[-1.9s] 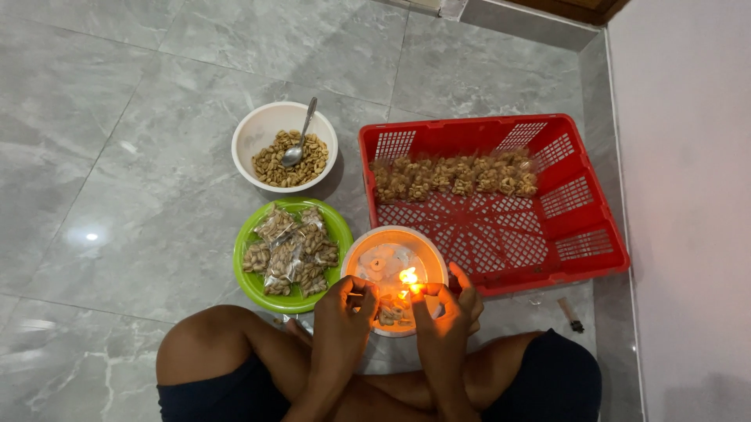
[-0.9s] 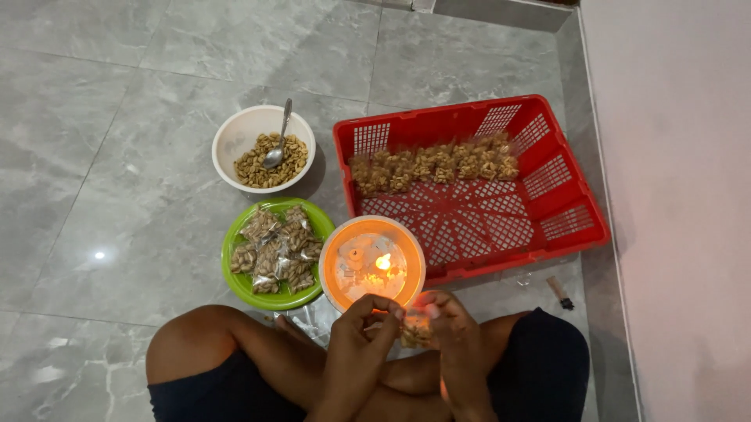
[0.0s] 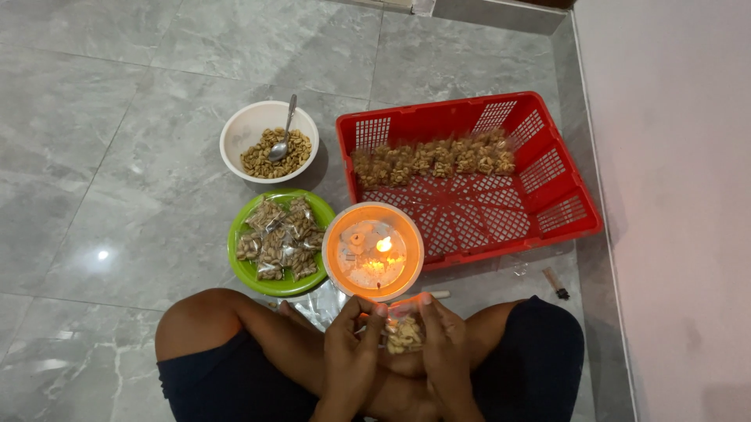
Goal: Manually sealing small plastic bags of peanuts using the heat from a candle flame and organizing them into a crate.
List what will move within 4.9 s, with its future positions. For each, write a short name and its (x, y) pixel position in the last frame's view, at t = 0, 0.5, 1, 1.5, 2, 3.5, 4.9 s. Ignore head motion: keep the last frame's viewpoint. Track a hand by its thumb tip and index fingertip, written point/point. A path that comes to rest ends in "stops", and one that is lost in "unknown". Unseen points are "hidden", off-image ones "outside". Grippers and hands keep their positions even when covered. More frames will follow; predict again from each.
small plastic bag of peanuts: (402, 328) (393, 342) (388, 347) (389, 350) (386, 349) (374, 367) (296, 237)
left hand: (382, 306)/(381, 323) (376, 322)/(378, 334) (391, 341)/(382, 349) (389, 346)/(397, 359) (386, 348)/(398, 356) (377, 354)/(380, 375) (313, 249)/(310, 244)
right hand: (425, 294)/(398, 306) (392, 344)/(383, 353) (397, 346)/(377, 355) (401, 343)/(384, 365) (393, 349)/(384, 369) (384, 342)/(382, 368) (401, 331)/(387, 339)

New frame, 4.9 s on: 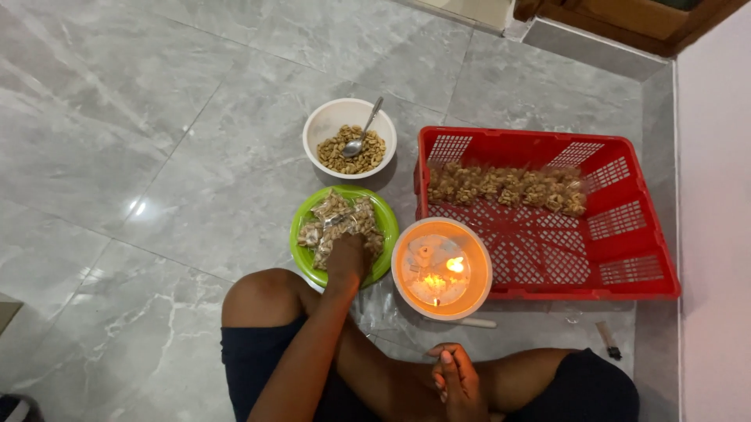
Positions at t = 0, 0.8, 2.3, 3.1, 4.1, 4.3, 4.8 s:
small plastic bag of peanuts: hidden hidden (472, 197) (485, 210) (508, 378) (504, 387) (505, 411)
left hand: (367, 250)/(363, 244) (349, 236)/(357, 226) (341, 230)/(351, 226) (339, 231)/(351, 226) (498, 370)/(495, 365) (501, 384)/(492, 362) (500, 376)/(497, 363)
right hand: (446, 353)/(429, 357) (538, 326)/(517, 325) (482, 200)/(486, 178) (502, 213)/(501, 211) (522, 372)/(526, 355) (518, 375)/(520, 375) (531, 389)/(533, 388)

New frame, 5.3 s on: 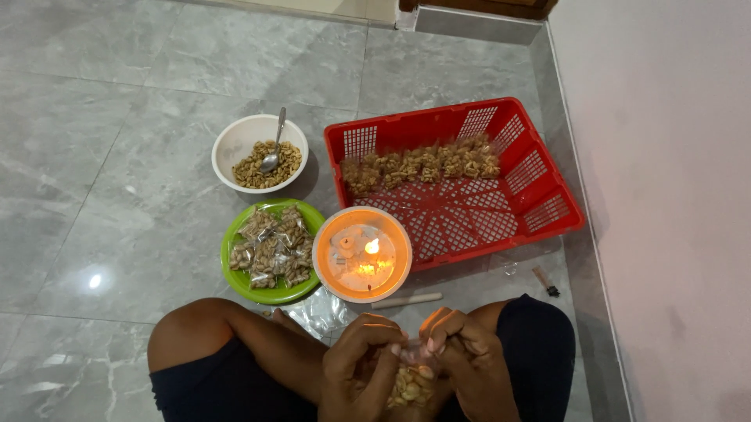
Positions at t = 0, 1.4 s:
small plastic bag of peanuts: (410, 380) (400, 334)
left hand: (397, 345)/(405, 344) (395, 318)/(390, 326)
right hand: (426, 346)/(434, 353) (408, 315)/(415, 317)

